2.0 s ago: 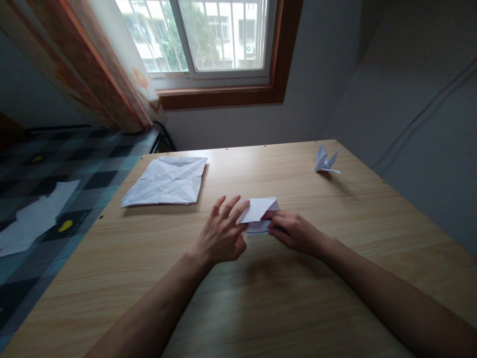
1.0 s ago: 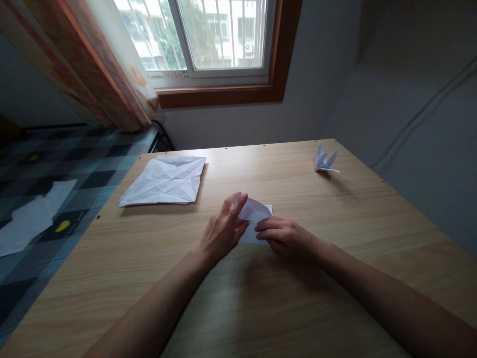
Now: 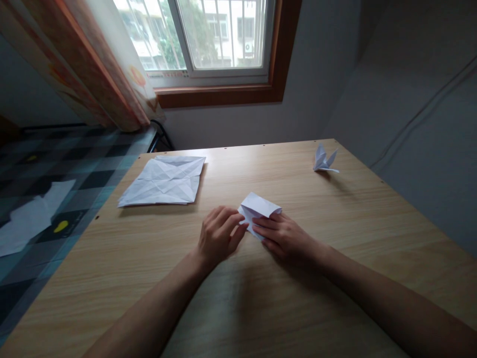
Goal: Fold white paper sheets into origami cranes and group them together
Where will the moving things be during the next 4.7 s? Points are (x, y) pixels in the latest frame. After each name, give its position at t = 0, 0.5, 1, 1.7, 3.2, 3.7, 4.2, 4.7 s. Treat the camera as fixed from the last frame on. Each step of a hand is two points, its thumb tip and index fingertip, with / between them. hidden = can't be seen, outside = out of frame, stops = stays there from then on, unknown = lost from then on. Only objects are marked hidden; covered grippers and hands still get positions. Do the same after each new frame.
partly folded white origami paper: (258, 214) (260, 212) (260, 216) (261, 215) (266, 219) (264, 239) (266, 258) (260, 235)
left hand: (246, 224)/(245, 222) (256, 236)/(258, 230) (254, 235)/(255, 238) (260, 242)/(254, 244) (263, 256)/(271, 236) (253, 225)/(253, 219) (255, 230)/(250, 236) (247, 219)/(251, 221)
right hand: (263, 240)/(252, 230) (270, 233)/(259, 229) (279, 231)/(268, 232) (270, 226)/(268, 228) (274, 207)/(272, 204) (267, 216)/(264, 216) (266, 213)/(268, 218) (269, 215)/(266, 219)

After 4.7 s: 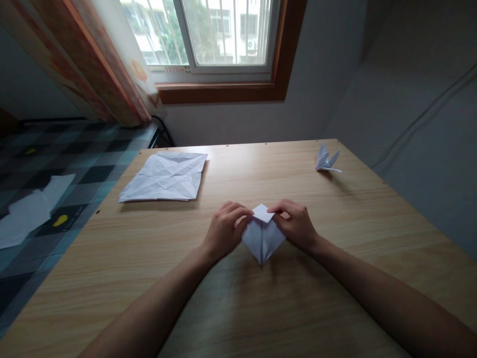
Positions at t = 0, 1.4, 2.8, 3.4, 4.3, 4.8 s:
partly folded white origami paper: (262, 233) (265, 225) (255, 201) (265, 205) (258, 207) (257, 206)
left hand: (249, 217)/(253, 218) (271, 256)/(255, 219) (251, 217)/(247, 219) (243, 216)/(243, 193) (258, 233)/(259, 221) (252, 221)/(250, 226)
right hand: (272, 212)/(268, 217) (270, 228)/(269, 215) (271, 214)/(280, 192) (277, 212)/(275, 195) (268, 226)/(266, 226) (269, 223)/(269, 228)

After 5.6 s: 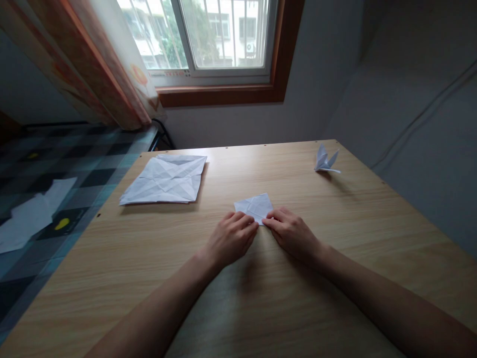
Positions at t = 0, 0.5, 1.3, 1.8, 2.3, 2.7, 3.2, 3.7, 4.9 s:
partly folded white origami paper: (256, 210) (261, 214) (262, 219) stops
left hand: (256, 231)/(257, 229) (255, 228)/(254, 221) (257, 243)/(256, 224) (258, 245)/(259, 226) (260, 244)/(260, 226) (260, 244)/(261, 225) (260, 245)/(260, 225) (261, 245)/(260, 225) (257, 236)/(259, 215)
right hand: (269, 226)/(262, 226) (266, 246)/(269, 252) (281, 217)/(269, 216) (275, 216)/(266, 210) (272, 215)/(266, 211) (264, 233)/(262, 235) (273, 218)/(269, 217) (274, 219)/(269, 210) (278, 228)/(271, 226)

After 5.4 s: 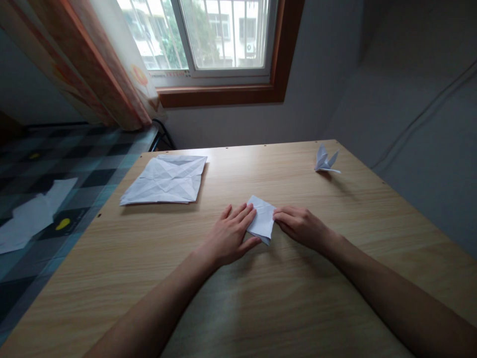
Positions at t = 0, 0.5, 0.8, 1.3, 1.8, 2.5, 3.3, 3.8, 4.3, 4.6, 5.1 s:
partly folded white origami paper: (261, 219) (260, 221) (260, 218) (258, 218) (258, 219) (262, 219) (257, 213) (256, 216) (255, 214) (260, 213) (264, 209)
left hand: (259, 240)/(258, 212) (244, 224)/(252, 214) (242, 222)/(251, 213) (258, 238)/(273, 224) (249, 236)/(253, 230) (254, 234)/(252, 230) (244, 220)/(245, 192) (244, 213)/(243, 221) (240, 209)/(240, 211) (251, 223)/(247, 225) (257, 232)/(259, 231)
right hand: (278, 221)/(274, 225) (282, 227)/(285, 227) (260, 244)/(258, 237) (257, 240)/(251, 230) (262, 237)/(257, 228) (270, 244)/(268, 240) (270, 242)/(263, 245) (268, 245)/(261, 247) (267, 247)/(259, 247) (262, 244)/(252, 232) (269, 233)/(259, 230)

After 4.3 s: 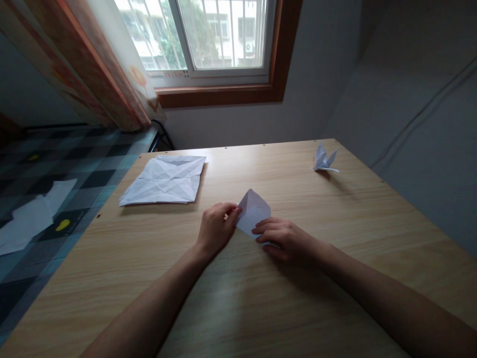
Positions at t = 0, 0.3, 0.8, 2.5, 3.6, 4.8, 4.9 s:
partly folded white origami paper: (253, 214) (258, 213) (263, 208) (271, 206) stops
left hand: (238, 209)/(238, 211) (249, 222)/(245, 225) (255, 232)/(257, 230) (256, 240)/(260, 235) stops
right hand: (265, 247)/(258, 246) (260, 244)/(250, 232) (267, 232)/(257, 230) unknown

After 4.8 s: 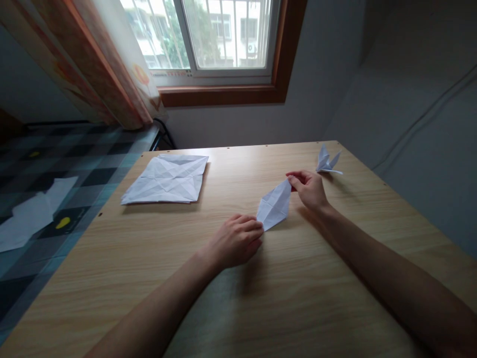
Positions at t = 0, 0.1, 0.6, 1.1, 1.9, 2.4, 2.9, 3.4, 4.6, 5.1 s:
partly folded white origami paper: (274, 207) (275, 207) (266, 216) (266, 221) (266, 222) (265, 222) (264, 226) (263, 229) (261, 225) (259, 224)
left hand: (261, 241)/(265, 237) (261, 241)/(265, 236) (261, 235)/(264, 221) (256, 229)/(261, 221) (266, 248)/(264, 227) (262, 246)/(263, 224) (264, 250)/(260, 229) (260, 239)/(255, 231) (255, 228)/(257, 212) (256, 231)/(247, 203)
right hand: (285, 176)/(286, 176) (282, 184)/(284, 178) (274, 208)/(275, 212) (279, 221)/(269, 220) (265, 248)/(259, 200) (275, 278)/(264, 221) (281, 230)/(270, 218) (275, 229)/(268, 224) (267, 214)/(269, 207) (268, 218)/(270, 214)

